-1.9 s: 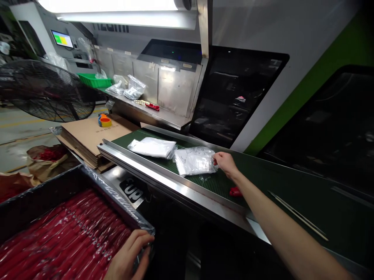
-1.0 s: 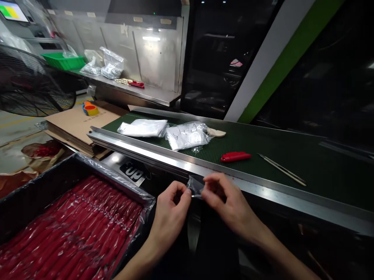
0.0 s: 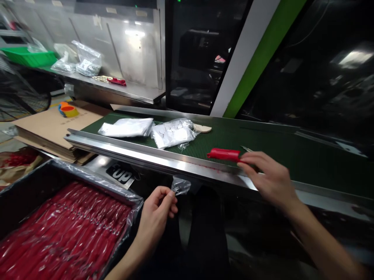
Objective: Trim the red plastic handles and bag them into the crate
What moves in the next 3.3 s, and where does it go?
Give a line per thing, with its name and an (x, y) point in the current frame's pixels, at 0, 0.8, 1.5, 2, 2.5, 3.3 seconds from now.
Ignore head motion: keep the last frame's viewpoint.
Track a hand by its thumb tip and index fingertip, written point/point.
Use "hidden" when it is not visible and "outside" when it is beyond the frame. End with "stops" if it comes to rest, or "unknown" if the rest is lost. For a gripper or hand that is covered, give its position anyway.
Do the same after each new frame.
red plastic handle: (224, 155) (219, 224) (218, 227) (214, 239) (209, 236) (209, 225)
small clear plastic bag: (181, 187) (193, 195) (188, 208) (187, 209) (188, 208) (181, 213)
left hand: (175, 191)/(174, 198) (182, 209)/(182, 215) (183, 215)/(183, 221) (177, 217)/(179, 224) (177, 219)/(178, 227) (178, 214)/(176, 220)
right hand: (241, 166)/(239, 164) (247, 251)/(244, 242) (247, 239)/(239, 239) (242, 264)/(237, 257) (231, 263)/(228, 253) (237, 247)/(231, 241)

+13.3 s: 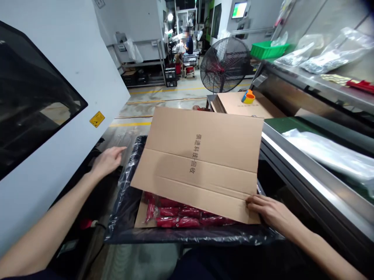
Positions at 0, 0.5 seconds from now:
brown cardboard sheet: (200, 161) (188, 188)
left hand: (129, 154)/(128, 149) (174, 182)/(175, 172)
right hand: (258, 206)/(248, 212) (238, 216)/(241, 214)

